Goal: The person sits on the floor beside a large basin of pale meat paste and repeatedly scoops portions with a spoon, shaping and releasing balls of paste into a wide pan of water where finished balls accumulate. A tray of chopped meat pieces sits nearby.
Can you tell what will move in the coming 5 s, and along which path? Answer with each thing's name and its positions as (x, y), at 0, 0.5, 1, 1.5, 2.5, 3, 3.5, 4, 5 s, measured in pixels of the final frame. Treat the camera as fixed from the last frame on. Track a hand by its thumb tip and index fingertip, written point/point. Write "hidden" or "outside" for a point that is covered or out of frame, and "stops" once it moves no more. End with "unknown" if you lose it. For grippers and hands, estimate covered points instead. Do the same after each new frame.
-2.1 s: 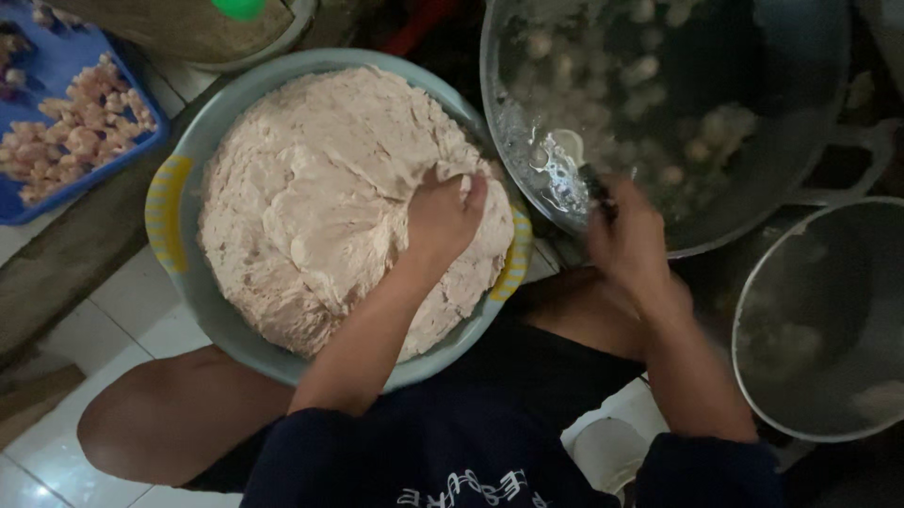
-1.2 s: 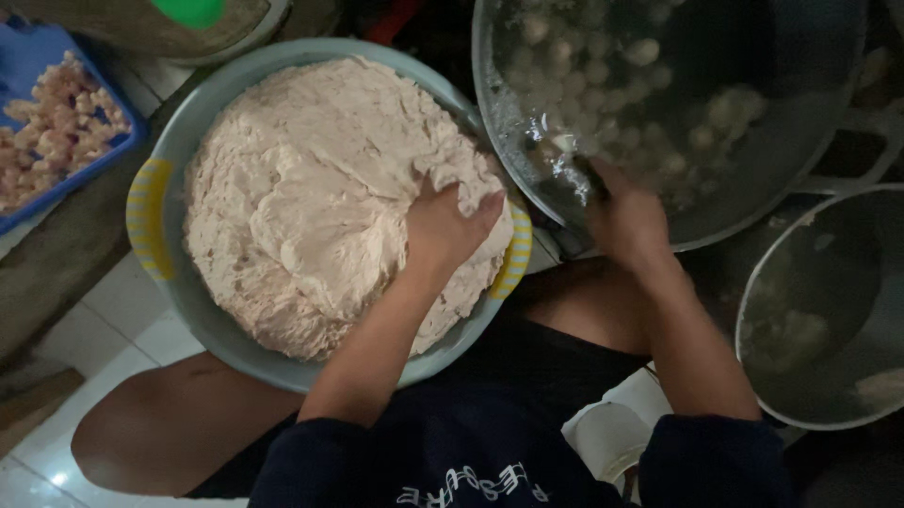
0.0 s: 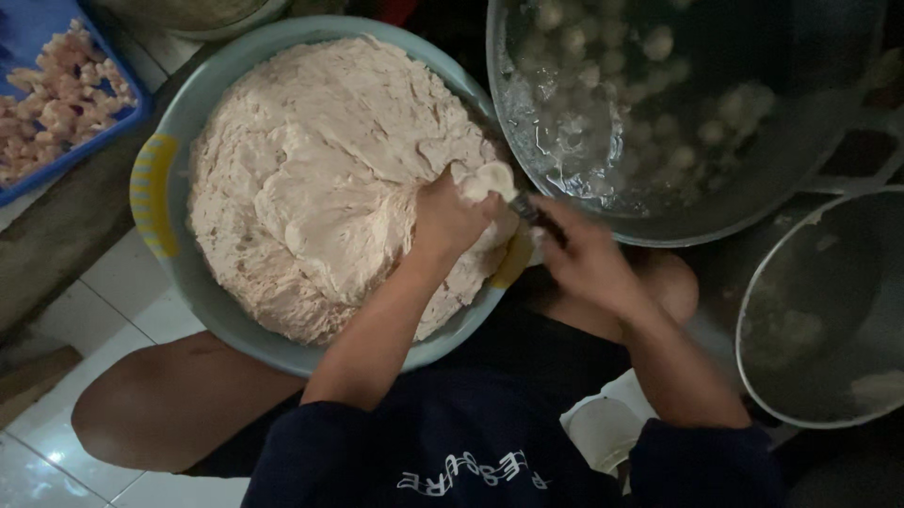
white spoon with black handle: (518, 203) (575, 144) (585, 135) (507, 206) (504, 215) (588, 149) (505, 212) (578, 135) (572, 159)
left hand: (495, 195)/(479, 168) (495, 192)/(458, 151) (499, 163)/(482, 185) (494, 186)/(479, 177) (488, 197)/(472, 189) (496, 189)/(482, 173) (490, 204)/(444, 176) (468, 200)/(424, 186) (504, 197)/(476, 173)
right hand: (541, 234)/(534, 194) (575, 187)/(576, 146) (595, 175)/(603, 139) (531, 239)/(519, 203) (529, 254)/(512, 210) (592, 187)/(598, 151) (526, 241)/(512, 212) (592, 170)/(595, 137) (586, 190)/(584, 151)

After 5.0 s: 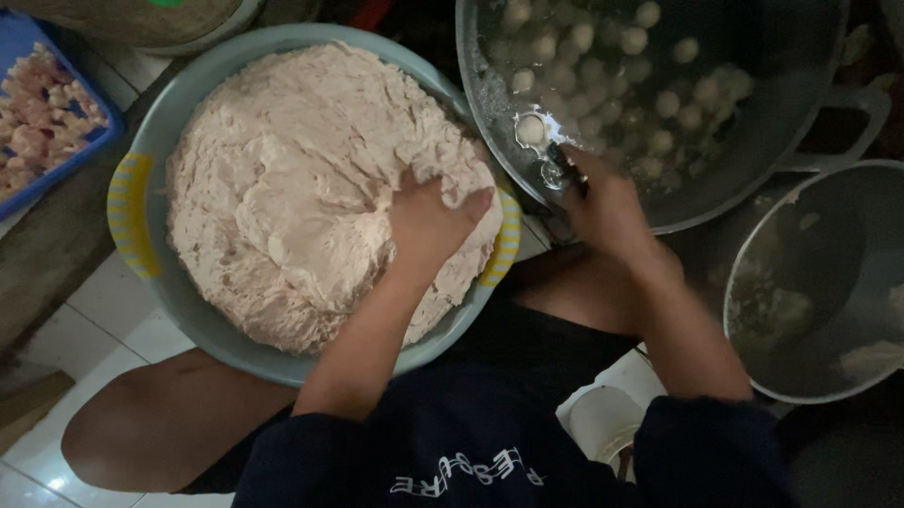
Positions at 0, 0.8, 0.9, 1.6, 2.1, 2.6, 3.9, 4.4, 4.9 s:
white spoon with black handle: (554, 151) (529, 175) (554, 152) (501, 207) (575, 134) (491, 202) (335, 135) (601, 139) (499, 189)
left hand: (488, 192)/(460, 170) (485, 194)/(453, 183) (495, 204)/(450, 190) (482, 193)/(459, 182) (483, 173)/(461, 188) (475, 185)/(456, 168) (353, 250)/(299, 232) (453, 173)/(421, 163) (479, 178)/(456, 164)
right hand: (570, 181)/(565, 142) (548, 215)/(545, 173) (565, 189)/(564, 148) (526, 240)/(509, 206) (587, 162)/(593, 132) (519, 230)/(506, 196) (375, 165)/(321, 88) (615, 167)/(624, 144) (524, 220)/(517, 183)

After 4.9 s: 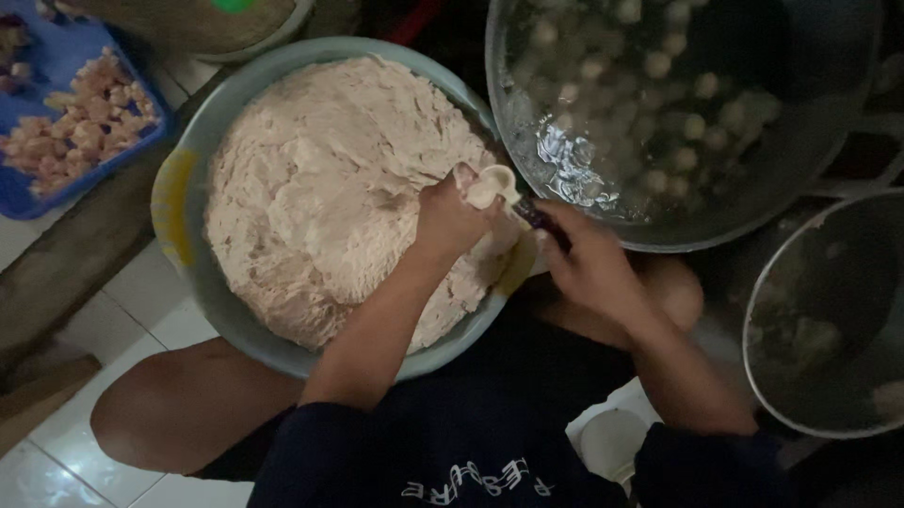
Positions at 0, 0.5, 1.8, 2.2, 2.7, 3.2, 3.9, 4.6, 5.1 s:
white spoon with black handle: (520, 206) (574, 165) (527, 208) (535, 194) (611, 139) (603, 143) (542, 213) (581, 167) (502, 227)
left hand: (500, 195)/(479, 180) (502, 202)/(463, 191) (493, 201)/(478, 189) (485, 210)/(455, 196) (417, 198)/(370, 169) (410, 187)/(350, 165) (489, 215)/(478, 200) (494, 215)/(453, 196) (485, 207)/(473, 199)
right hand: (543, 237)/(538, 200) (580, 198)/(583, 165) (550, 243)/(542, 206) (550, 226)/(541, 199) (613, 168)/(618, 144) (596, 171)/(619, 154) (555, 243)/(555, 217) (595, 194)/(594, 164) (519, 258)/(511, 214)

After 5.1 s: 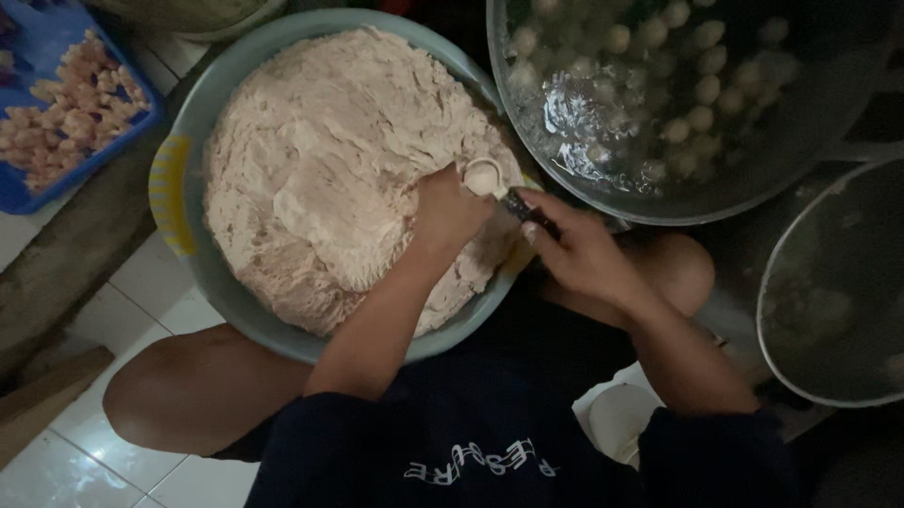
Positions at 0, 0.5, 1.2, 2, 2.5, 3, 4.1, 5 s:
white spoon with black handle: (510, 200) (606, 106) hidden hidden hidden (599, 50) (508, 180) (507, 186)
left hand: (491, 181)/(479, 173) (449, 156)/(426, 169) (414, 156)/(381, 157) (379, 150)/(346, 143) (351, 139)/(313, 139) (398, 138)/(364, 160) (489, 165)/(478, 161) (487, 175)/(474, 164)
right hand: (528, 232)/(519, 186) (609, 138)/(614, 81) unknown

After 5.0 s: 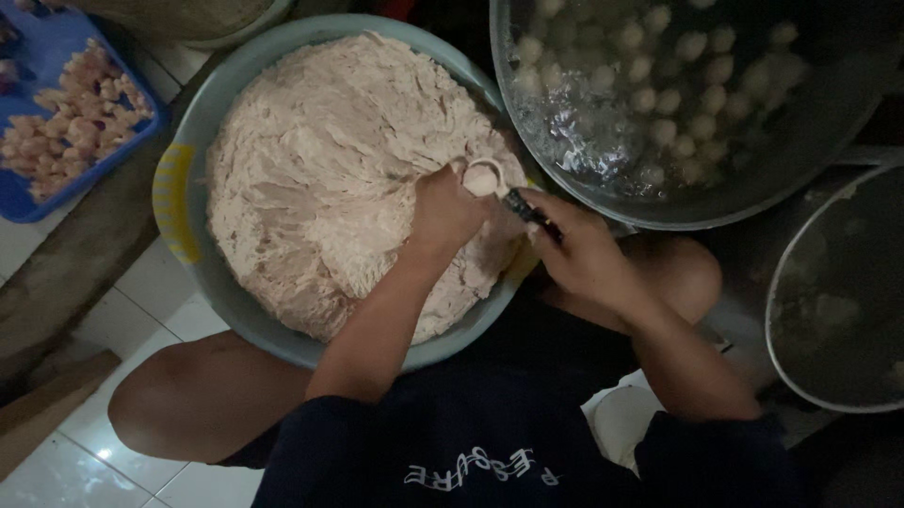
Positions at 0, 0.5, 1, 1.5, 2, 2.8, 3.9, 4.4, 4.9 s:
white spoon with black handle: (511, 199) (593, 138) (511, 206) (602, 139) (511, 208) (518, 199) (536, 176) (509, 199) (582, 132)
left hand: (491, 185)/(477, 174) (502, 194)/(460, 175) (495, 186)/(484, 176) (512, 196)/(467, 161) (496, 194)/(471, 184) (501, 188)/(485, 178) (495, 170)/(490, 158) (494, 195)/(473, 179) (503, 170)/(484, 168)
right hand: (535, 232)/(523, 189) (606, 179)/(612, 143) (535, 237)/(520, 194) (615, 168)/(618, 149) (541, 243)/(521, 207) (531, 227)/(520, 185) (563, 211)/(559, 184) (540, 227)/(527, 205) (597, 168)/(599, 137)

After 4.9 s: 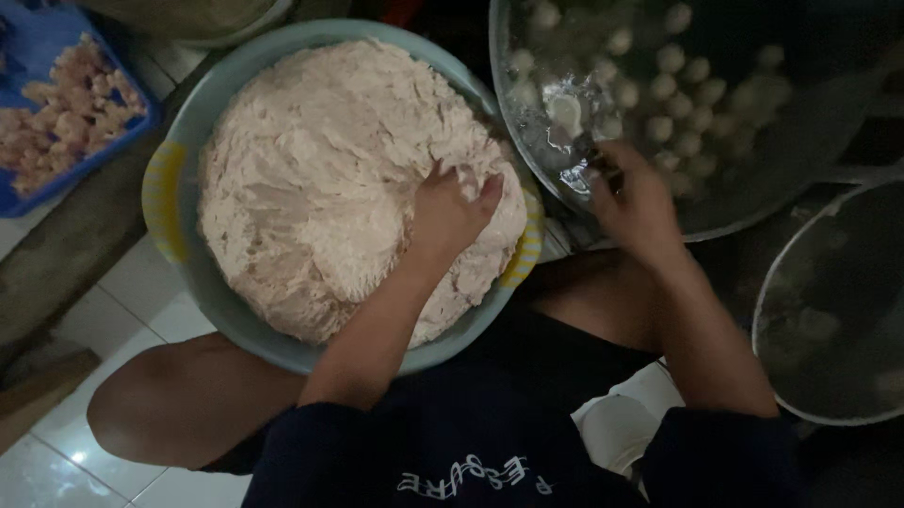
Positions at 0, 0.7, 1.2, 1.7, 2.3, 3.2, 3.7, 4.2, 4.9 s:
white spoon with black handle: (581, 143) (553, 158) (598, 132) (517, 193) (594, 142) (584, 148) (501, 208) (607, 147) (511, 208)
left hand: (501, 177)/(482, 175) (486, 214)/(441, 214) (506, 186)/(445, 153) (494, 181)/(477, 169) (499, 178)/(474, 169) (512, 197)/(473, 181) (483, 183)/(466, 177) (382, 115)/(319, 106) (498, 198)/(489, 174)
right hand: (594, 178)/(597, 148) (564, 189)/(563, 153) (608, 165)/(616, 128) (534, 226)/(528, 182) (605, 169)/(603, 130) (597, 180)/(593, 138) (526, 244)/(514, 212) (625, 178)/(614, 141) (538, 238)/(523, 197)

